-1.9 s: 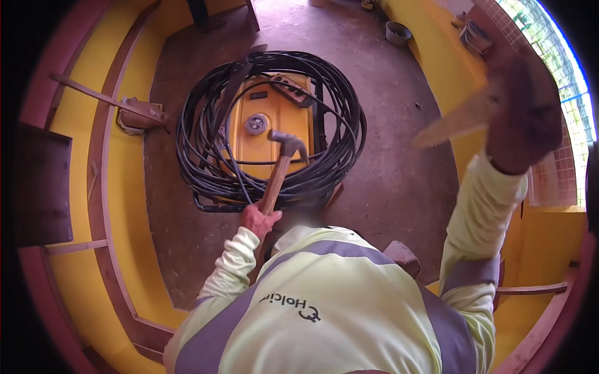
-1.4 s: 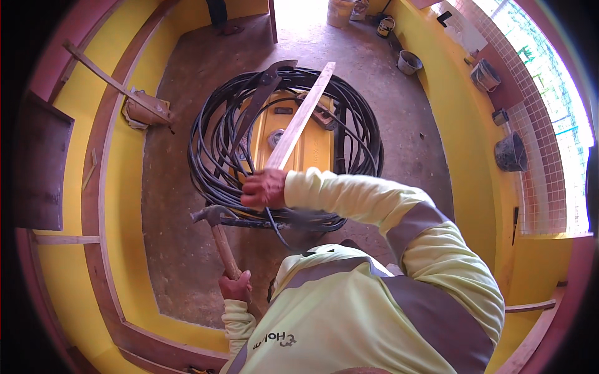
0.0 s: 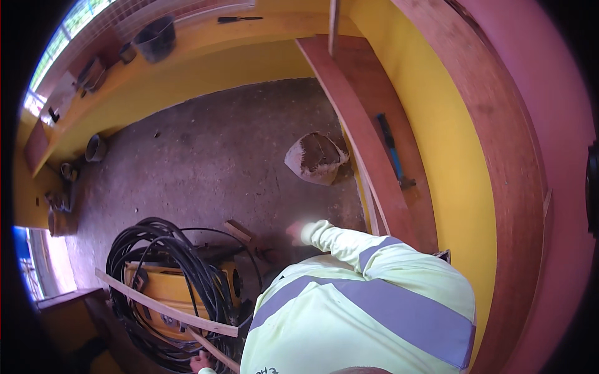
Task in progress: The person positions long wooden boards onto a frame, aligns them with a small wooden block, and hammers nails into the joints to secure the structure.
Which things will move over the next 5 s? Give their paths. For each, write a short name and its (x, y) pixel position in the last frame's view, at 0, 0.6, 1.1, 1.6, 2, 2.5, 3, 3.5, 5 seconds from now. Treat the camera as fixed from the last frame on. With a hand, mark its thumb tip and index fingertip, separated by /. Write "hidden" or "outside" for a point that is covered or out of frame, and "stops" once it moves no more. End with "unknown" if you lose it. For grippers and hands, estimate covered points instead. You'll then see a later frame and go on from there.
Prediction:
claw hammer with wooden handle: (206, 344) hidden hidden hidden hidden hidden hidden hidden (224, 358)
long wooden support stick: (334, 21) (334, 21) (334, 21) (334, 21) (334, 21) (339, 12) (344, 15) (336, 4) (336, 4)
left hand: (203, 349)/(201, 356) (229, 267)/(224, 263) (249, 228)/(244, 222) (244, 200)/(238, 200) (243, 192)/(237, 191) (240, 180)/(235, 181) (247, 191)/(242, 194) (234, 169)/(231, 169) (375, 250)/(377, 249)
right hand: (295, 241)/(290, 234) (317, 206)/(317, 195) (362, 95)/(364, 97) (343, 76)/(342, 78) (361, 89)/(363, 86) (329, 62)/(335, 58) (339, 61)/(345, 59) (347, 79)/(356, 71) (320, 311)/(320, 310)

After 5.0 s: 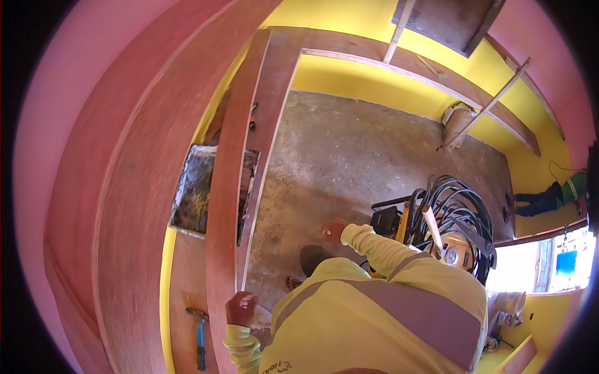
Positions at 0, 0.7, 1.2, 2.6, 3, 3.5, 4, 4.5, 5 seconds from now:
long reddish plywood board: (223, 210) (223, 210) (215, 232) (226, 205) (207, 214) (214, 208) (224, 224) stops
left hand: (256, 299)/(254, 297) (260, 159)/(246, 152) (242, 150)/(224, 131) (259, 164)/(238, 140) (254, 171)/(232, 143) (264, 162)/(237, 137) (314, 160)/(288, 154) (349, 171)/(333, 182) (354, 164)/(345, 177)
right hand: (325, 237)/(324, 234) (356, 156)/(353, 155) (345, 131)/(344, 130) (297, 89)/(282, 80) (360, 119)/(356, 117) (360, 72)/(359, 72) (355, 57)/(358, 57) (352, 54)/(353, 55) (338, 36)/(336, 37)

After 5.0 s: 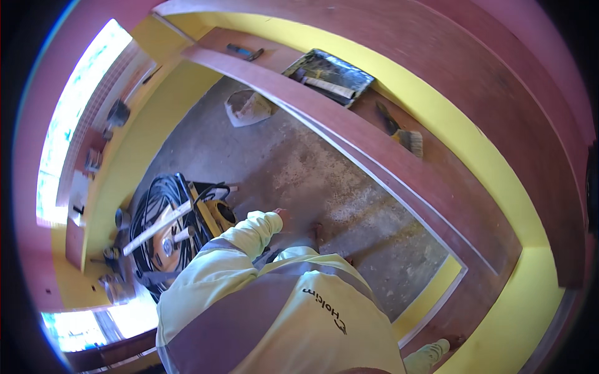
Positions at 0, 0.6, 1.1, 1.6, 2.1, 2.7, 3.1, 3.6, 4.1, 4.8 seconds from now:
long reddish plywood board: (329, 116) (329, 116) (339, 111) (335, 127) (326, 121) (326, 107) (295, 106) (297, 110) (274, 115) (273, 103)
left hand: (294, 229)/(293, 216) (278, 218)/(276, 210) (295, 116)/(300, 126) (296, 91)/(303, 101) (256, 88)/(265, 96) (205, 84)/(212, 91) (184, 47)/(187, 53) (197, 30)/(193, 32) (189, 35)/(189, 34) (189, 35)/(187, 36)
right hand: (462, 336)/(463, 335) (387, 201)/(390, 201) (423, 147)/(426, 153) (412, 143)/(415, 148) (328, 97)/(328, 99) (235, 72)/(239, 58) (220, 70)/(223, 54) (224, 73)/(228, 54) (216, 76)/(223, 59) (214, 68)/(220, 50)

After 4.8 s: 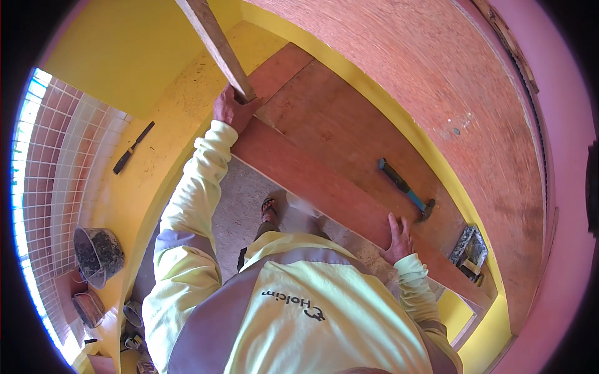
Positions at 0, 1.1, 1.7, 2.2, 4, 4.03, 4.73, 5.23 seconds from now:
long reddish plywood board: (399, 243) (420, 204) (408, 220) (395, 212) (397, 234) (396, 233) (392, 224) (396, 228)
long wooden support stick: (220, 51) (223, 70) (218, 64) (215, 83) (230, 82) stops
left hand: (260, 100)/(244, 92) (255, 109)/(238, 98) (256, 108)/(248, 100) (253, 129)/(249, 124) (278, 134)/(290, 148) (277, 135)/(289, 148) (276, 127)/(289, 142) (303, 128)/(285, 137)
right hand: (383, 250)/(394, 216) (409, 200)/(418, 196) (394, 210)/(406, 203) (374, 198)/(386, 181) (415, 252)/(423, 246) (415, 253)/(423, 247) (418, 238)/(422, 235) (420, 240)/(423, 238)

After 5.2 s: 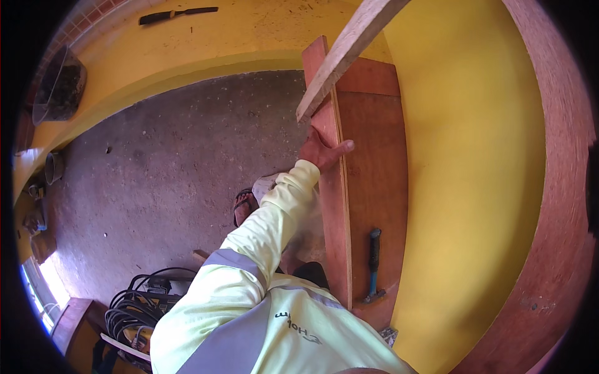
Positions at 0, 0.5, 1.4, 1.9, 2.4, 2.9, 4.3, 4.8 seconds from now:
long reddish plywood board: (342, 295) (339, 293) (340, 297) (337, 299) (340, 291) (340, 329) (321, 323) (323, 305)
long wooden support stick: (344, 51) (344, 51) (344, 48) (370, 44) stops
left hand: (344, 143)/(316, 133) (343, 149)/(317, 132) (307, 109)/(302, 94) (335, 204)/(313, 176) (340, 184)/(326, 189) (346, 180)/(329, 186) (326, 177)/(319, 176) (336, 199)/(323, 188)
right hand: (347, 313)/(349, 313) (344, 312)/(346, 311) (335, 310)/(340, 308) (333, 305)/(342, 307) (340, 289)/(343, 289) (347, 344)/(336, 340) (329, 329)/(320, 324) (332, 341)/(325, 332)

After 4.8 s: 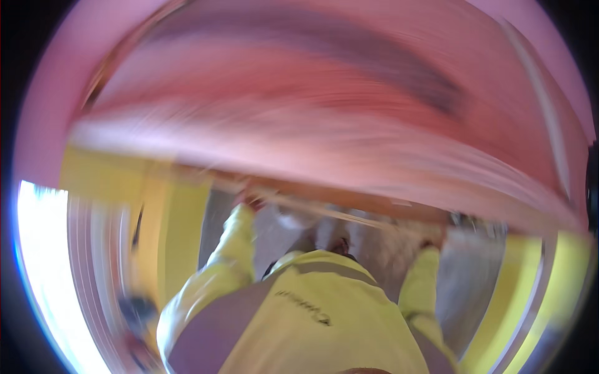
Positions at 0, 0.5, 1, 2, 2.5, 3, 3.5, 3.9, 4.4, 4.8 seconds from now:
claw hammer with wooden handle: (421, 371) (421, 371) (421, 371) (421, 371) (421, 371) outside (500, 322) (522, 279) (526, 278) (521, 284)
long reddish plywood board: (370, 222) (362, 217) (382, 219) (425, 221) (416, 217) (428, 224) (456, 231) (484, 236) (512, 244) (508, 241)
left hand: (252, 185)/(254, 189) (264, 190)/(254, 194) (296, 231)/(296, 227) (412, 226)/(409, 213) (411, 223)/(408, 212) (434, 231)/(429, 221) (463, 227)/(458, 220) (485, 219)/(481, 212) (522, 231)/(521, 222) (517, 241)/(516, 233)
right hand: (442, 224)/(431, 227) (449, 219)/(439, 221) (439, 216)/(430, 218) (432, 241)/(422, 246) (419, 364)/(417, 360) (428, 372)/(428, 368) (485, 316)/(483, 317) (509, 276)/(505, 277) stops

